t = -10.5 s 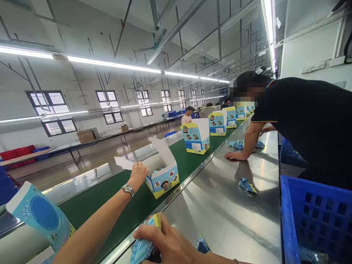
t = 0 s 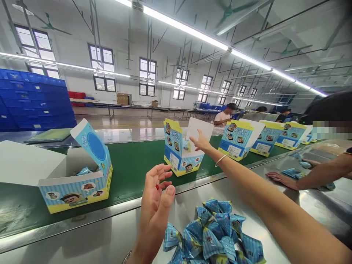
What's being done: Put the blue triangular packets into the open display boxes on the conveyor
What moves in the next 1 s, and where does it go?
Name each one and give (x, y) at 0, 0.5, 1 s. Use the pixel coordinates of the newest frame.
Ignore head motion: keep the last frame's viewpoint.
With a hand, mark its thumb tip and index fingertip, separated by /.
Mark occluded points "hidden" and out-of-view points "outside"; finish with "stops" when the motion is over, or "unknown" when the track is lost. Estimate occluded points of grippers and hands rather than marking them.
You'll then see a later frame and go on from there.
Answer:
left hand: (167, 180)/(164, 165) (191, 178)/(181, 171) (178, 175)/(177, 169)
right hand: (189, 137)/(195, 130) (176, 156)/(168, 149) (175, 160)/(166, 154)

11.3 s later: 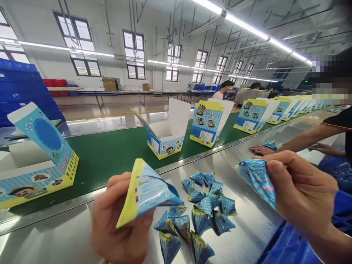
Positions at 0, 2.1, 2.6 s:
blue triangular packet: (259, 180) (234, 163) (322, 154)
right hand: (265, 159)/(257, 166) (234, 163)/(221, 165) (278, 154)/(281, 136)

